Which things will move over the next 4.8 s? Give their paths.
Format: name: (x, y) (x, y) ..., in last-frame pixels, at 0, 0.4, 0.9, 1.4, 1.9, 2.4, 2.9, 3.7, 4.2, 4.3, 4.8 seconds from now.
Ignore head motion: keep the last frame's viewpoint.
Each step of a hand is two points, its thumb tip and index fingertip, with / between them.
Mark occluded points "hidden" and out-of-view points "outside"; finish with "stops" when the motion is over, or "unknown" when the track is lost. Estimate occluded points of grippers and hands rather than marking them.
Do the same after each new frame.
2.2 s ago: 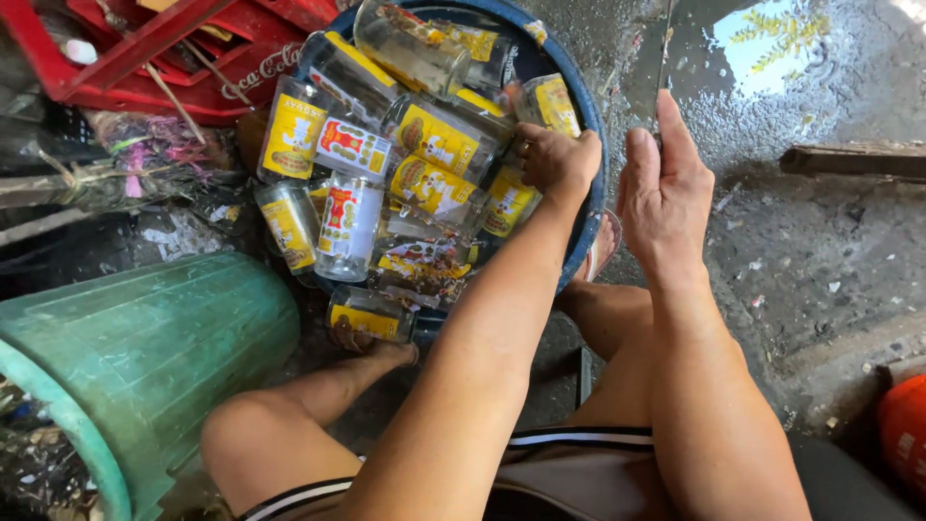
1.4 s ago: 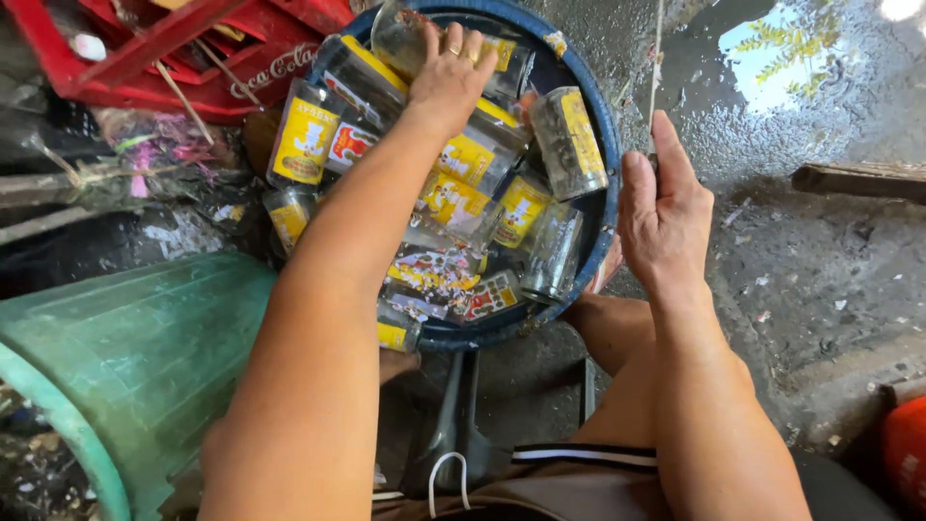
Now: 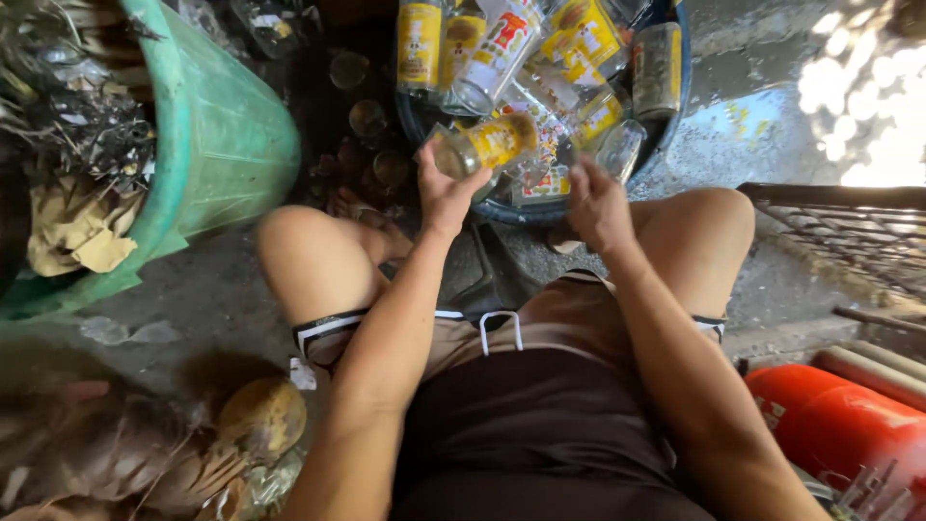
long metal knife: (573, 145) (489, 153) (465, 166) (516, 175) (561, 139) (514, 174) (467, 181) (551, 154) (509, 174) (551, 144) (535, 162)
glass jar with yellow label: (485, 146) (480, 143) (491, 151) (502, 163) (512, 162) (494, 161) (496, 162) (496, 159) (494, 169) stops
left hand: (496, 168)/(448, 134) (477, 177)/(439, 136) (489, 172)/(450, 130) (481, 198)/(460, 145) (482, 200)/(472, 150) (488, 198)/(458, 155) (481, 201)/(458, 168) (482, 173)/(466, 173) (469, 167)/(468, 177) (473, 169)/(471, 180) (472, 176)/(470, 182)
right hand: (569, 169)/(576, 157) (511, 205)/(511, 186) (504, 219)/(505, 205) (522, 214)/(527, 206) (550, 161)/(556, 156) (519, 211)/(520, 208) (501, 231)/(501, 203) (549, 196)/(549, 178) (522, 215)/(519, 206) (543, 180)/(546, 164) (541, 205)/(536, 188)

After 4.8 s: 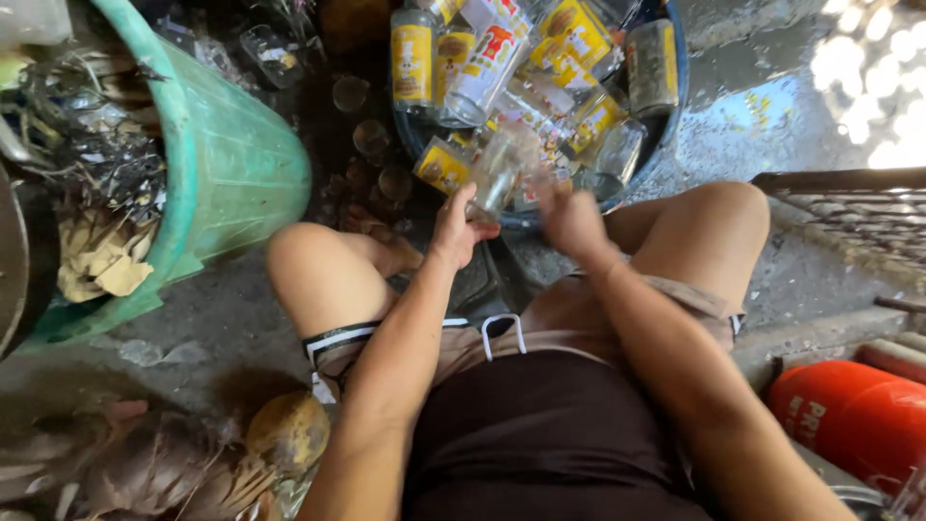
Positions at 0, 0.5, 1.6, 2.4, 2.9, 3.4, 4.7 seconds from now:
long metal knife: (538, 166) (496, 188) (476, 183) (495, 182) (587, 116) hidden hidden
glass jar with yellow label: (498, 174) (491, 176) (491, 171) (493, 174) (485, 174) (529, 209) (543, 213)
left hand: (475, 185)/(475, 191) (457, 173)/(474, 192) (460, 172)/(473, 187) (460, 172)/(482, 197) (453, 178)/(475, 203) (516, 234)/(514, 231) (552, 239)/(545, 234)
right hand: (547, 209)/(541, 192) (513, 222)/(512, 209) (513, 232)/(512, 205) (515, 221)/(512, 194) (585, 138)/(585, 128) (723, 50)/(717, 64) (731, 42)/(722, 28)

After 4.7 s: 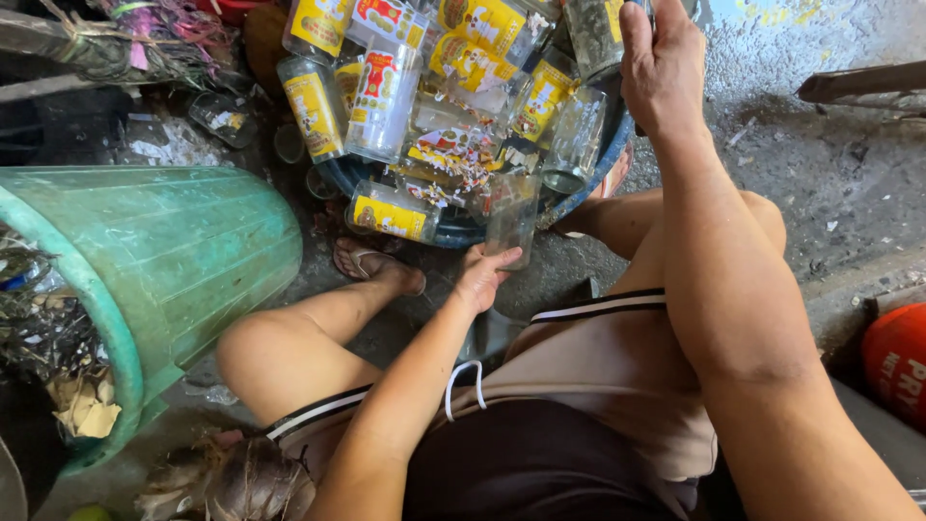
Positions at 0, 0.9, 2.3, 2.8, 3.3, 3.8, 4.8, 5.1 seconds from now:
long metal knife: hidden hidden outside outside (475, 195) (465, 187) (412, 212) (411, 228)
glass jar with red, white and yellow label: hidden outside outside (415, 121) (416, 196) (416, 196) (430, 194) (432, 193)
left hand: (520, 252)/(516, 244) outside outside (400, 143)/(329, 89) (415, 211)/(373, 192) (423, 230)/(377, 191) (435, 231)/(396, 204) (435, 236)/(386, 201)
right hand: (633, 7)/outside outside outside (655, 37)/(641, 91) (478, 230)/(484, 207) (503, 232)/(490, 217) (459, 258)/(454, 222) (450, 268)/(439, 242)

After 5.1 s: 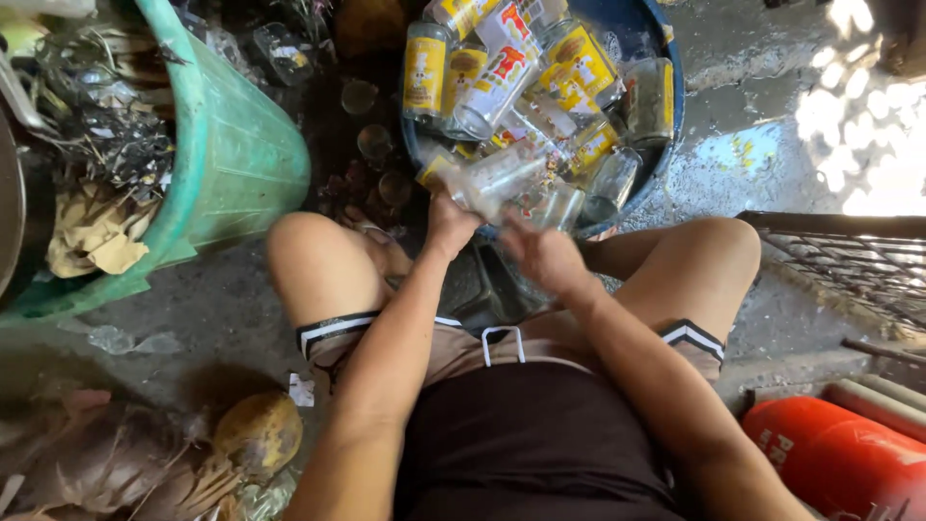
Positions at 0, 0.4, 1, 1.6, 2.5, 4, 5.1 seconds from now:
long metal knife: (477, 195) (533, 178) (547, 175) (483, 187) (493, 194) (539, 181) (591, 68)
glass jar with red, white and yellow label: (501, 175) (486, 173) (492, 166) (500, 178) (498, 178) (494, 184) (323, 162)
left hand: (490, 212)/(451, 169) (485, 203)/(457, 180) (488, 187)/(452, 169) (493, 204)/(458, 159) (490, 200)/(451, 159) (475, 213)/(463, 165) (333, 177)/(302, 149)
right hand: (498, 241)/(497, 216) (514, 231)/(516, 215) (553, 209)/(550, 206) (516, 240)/(514, 215) (515, 240)/(511, 233) (536, 205)/(539, 194) (586, 121)/(571, 126)

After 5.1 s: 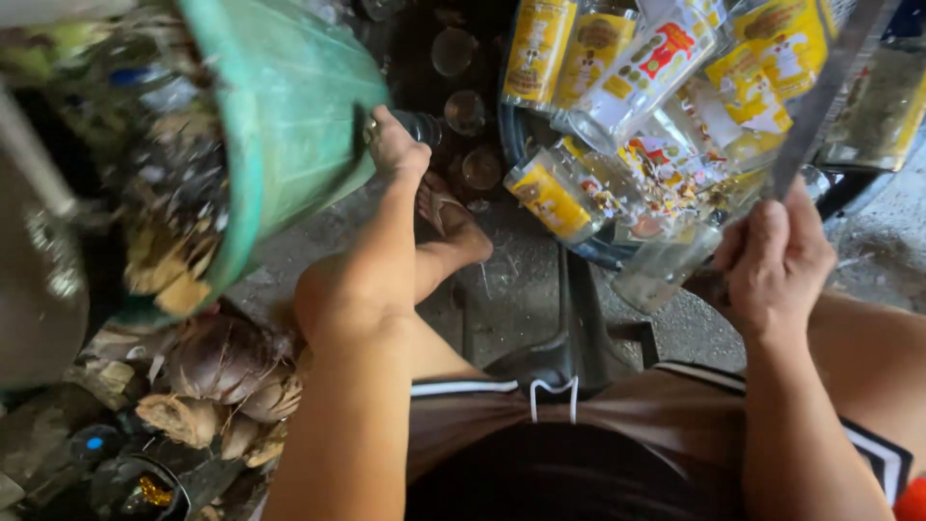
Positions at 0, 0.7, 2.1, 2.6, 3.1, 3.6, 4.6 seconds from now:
long metal knife: (817, 109) (757, 111) outside outside outside outside outside
glass jar with red, white and yellow label: (408, 130) (413, 97) hidden hidden hidden hidden hidden
left hand: (417, 149)/(386, 114) (431, 135)/(395, 82) outside outside outside outside (823, 21)/outside
right hand: (776, 197)/(747, 185) (729, 197)/(729, 165) outside outside outside outside outside

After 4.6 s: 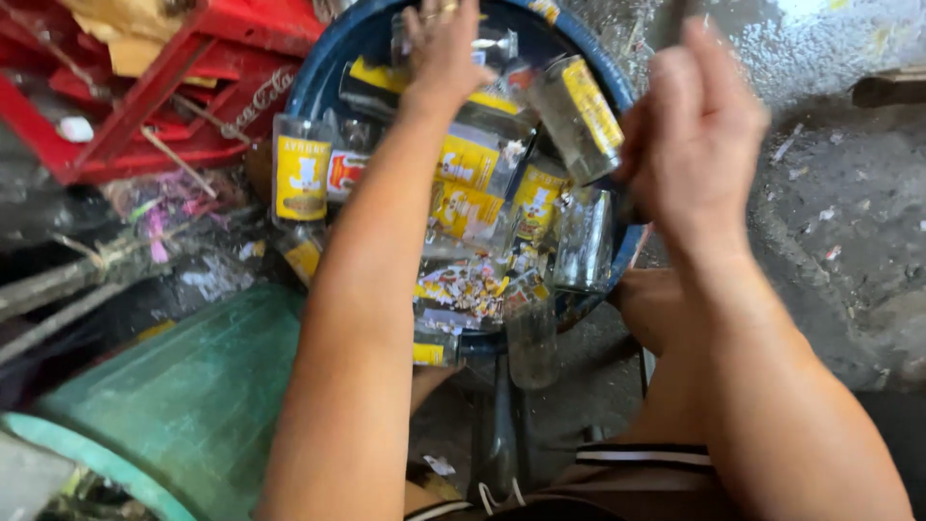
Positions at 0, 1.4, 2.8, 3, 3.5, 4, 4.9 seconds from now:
long metal knife: (680, 22) (763, 32) hidden hidden (470, 339) (463, 343) (406, 374)
glass jar with red, white and yellow label: (576, 119) (571, 107) (575, 106) (478, 208) (400, 372) (411, 364) (420, 377)
left hand: (497, 79)/outside (624, 137)/(571, 154) (615, 147)/(555, 148) (495, 267)/(429, 230) (424, 402)/(379, 372) (432, 395)/(391, 359) (437, 400)/(392, 370)
right hand: (667, 54)/(644, 80) (760, 50)/(731, 83) (801, 33)/(753, 47) (739, 72)/(718, 77) (474, 365)/(484, 352) (471, 400)/(468, 376) (459, 413)/(451, 380)

